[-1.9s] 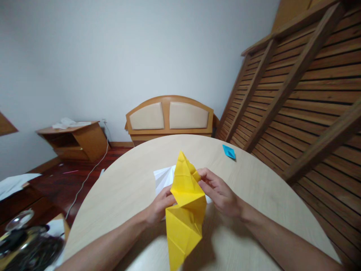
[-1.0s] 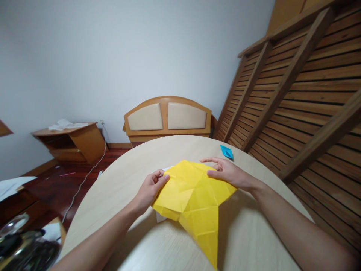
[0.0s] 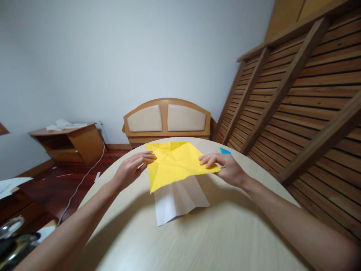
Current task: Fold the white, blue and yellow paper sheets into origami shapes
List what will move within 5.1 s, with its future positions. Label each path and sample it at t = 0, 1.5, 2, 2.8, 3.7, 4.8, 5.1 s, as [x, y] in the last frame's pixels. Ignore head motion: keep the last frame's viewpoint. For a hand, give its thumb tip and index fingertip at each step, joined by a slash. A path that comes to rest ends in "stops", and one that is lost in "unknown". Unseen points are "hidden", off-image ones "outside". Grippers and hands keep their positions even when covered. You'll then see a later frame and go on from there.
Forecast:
yellow paper sheet: [176, 163] [174, 172] stops
blue paper sheet: [226, 151] [189, 169] [185, 190] [182, 192] [185, 200] [177, 192] [176, 191]
left hand: [151, 164]/[153, 165] [182, 175]/[176, 166] [184, 187]/[181, 177] [183, 190]/[182, 189] [182, 198]/[187, 192] [176, 180]/[174, 184] [175, 180]/[174, 184]
right hand: [205, 171]/[208, 170] [195, 171]/[189, 165] [186, 195]/[183, 184] [188, 191]/[186, 191] [190, 193]/[188, 193] [189, 199]/[186, 201] [188, 200]/[184, 200]

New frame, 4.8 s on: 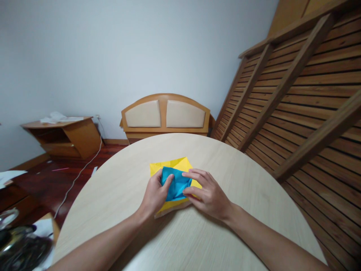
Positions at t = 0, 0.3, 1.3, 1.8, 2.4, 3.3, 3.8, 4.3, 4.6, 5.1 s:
blue paper sheet: [176, 184] [175, 183] [175, 183] [177, 185] [179, 190] [176, 183] [184, 186] [193, 182] [197, 190] [197, 193]
left hand: [175, 174]/[173, 178] [174, 173]/[173, 177] [175, 174]/[174, 177] [176, 176]/[175, 179] [180, 182]/[179, 182] [183, 182]/[182, 183] [187, 186]/[190, 192] [185, 182]/[180, 176] [186, 185]/[183, 172] [186, 186]/[187, 181]
right hand: [188, 192]/[185, 194] [186, 193]/[183, 193] [189, 194]/[180, 193] [185, 195]/[185, 195] [192, 200]/[187, 201] [189, 191]/[188, 172] [191, 185]/[192, 180] [205, 170]/[201, 165] [200, 172]/[197, 171] [197, 173]/[202, 173]

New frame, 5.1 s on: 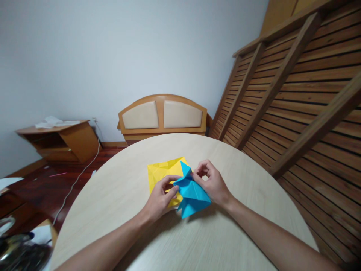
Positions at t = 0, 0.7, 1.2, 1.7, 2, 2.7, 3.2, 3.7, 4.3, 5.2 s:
yellow paper sheet: [168, 172] [168, 172] [168, 172] [168, 172] [168, 172] [168, 172] [168, 172] [168, 172] [171, 150] [139, 150]
blue paper sheet: [192, 192] [186, 188] [185, 187] [185, 179] [179, 178] [177, 181] [175, 175] [175, 186] [156, 168] [126, 155]
white paper sheet: [172, 208] [172, 208] [172, 208] [172, 208] [172, 208] [172, 208] [172, 208] [172, 208] [178, 170] [139, 165]
left hand: [181, 185]/[182, 180] [178, 180]/[178, 178] [175, 182]/[179, 180] [171, 178]/[170, 185] [168, 172]/[166, 184] [167, 173]/[172, 172] [160, 166]/[160, 170] [158, 172]/[155, 161] [168, 186]/[172, 175] [174, 163]/[174, 157]
right hand: [191, 172]/[196, 172] [185, 187]/[183, 182] [191, 175]/[192, 181] [201, 161]/[200, 168] [196, 182]/[195, 169] [192, 191]/[184, 190] [199, 180]/[191, 181] [201, 180]/[190, 179] [198, 177]/[193, 171] [188, 161]/[188, 157]

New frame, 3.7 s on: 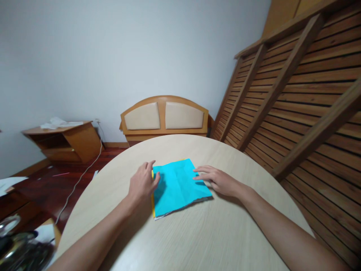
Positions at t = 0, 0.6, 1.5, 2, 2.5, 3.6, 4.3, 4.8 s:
yellow paper sheet: [153, 203] [172, 152] [131, 156] stops
blue paper sheet: [177, 187] [158, 169] [129, 155] [129, 155] [129, 155] [127, 154] [129, 153] [174, 158]
white paper sheet: [169, 215] [180, 171] [127, 167] stops
left hand: [161, 173]/[157, 162] [170, 187]/[173, 176] [176, 164]/[175, 158] [178, 174]/[180, 166] [178, 174]/[180, 167] [145, 155]/[141, 152] [142, 155]/[141, 156] [183, 179]/[182, 178]
right hand: [202, 181]/[192, 180] [200, 178]/[195, 172] [190, 162]/[189, 158] [182, 174]/[182, 164] [182, 175]/[182, 165] unknown

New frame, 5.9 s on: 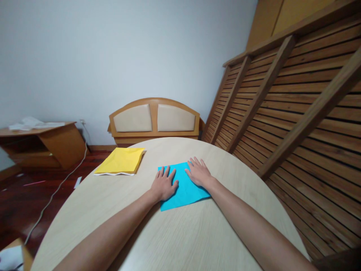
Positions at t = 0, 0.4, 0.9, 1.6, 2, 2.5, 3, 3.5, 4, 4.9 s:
left hand: [178, 181]/[175, 170] [173, 177]/[169, 167] [179, 178]/[178, 168] [172, 175]/[169, 166] [179, 183]/[179, 172] [175, 185]/[176, 173] [174, 194]/[176, 177] [170, 209]/[176, 185] [168, 213]/[174, 185] unknown
right hand: [185, 170]/[186, 161] [179, 176]/[180, 167] [182, 177]/[184, 166] [180, 179]/[181, 167] [182, 182]/[180, 172] [184, 193]/[180, 175] [191, 190]/[188, 173] [195, 203]/[187, 179] [197, 209]/[187, 179] [198, 198]/[192, 184]

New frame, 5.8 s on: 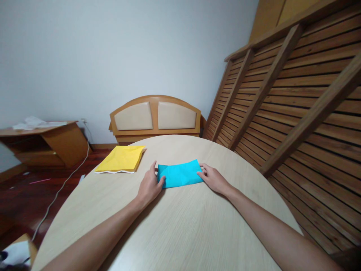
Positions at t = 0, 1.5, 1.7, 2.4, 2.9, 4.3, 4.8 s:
blue paper sheet: [180, 175] [186, 183] [188, 180] [185, 180] [185, 179] [187, 177] [188, 174]
left hand: [164, 175]/[158, 160] [181, 197]/[187, 187] [181, 197]/[188, 187] [183, 202]/[188, 192] [182, 203]/[189, 195] [182, 196]/[183, 184] [177, 189]/[180, 185]
right hand: [197, 171]/[196, 167] [193, 176]/[193, 165] [183, 189]/[181, 175] [188, 186]/[184, 176] [192, 184]/[189, 174] [187, 192]/[184, 181] [187, 186]/[186, 186]

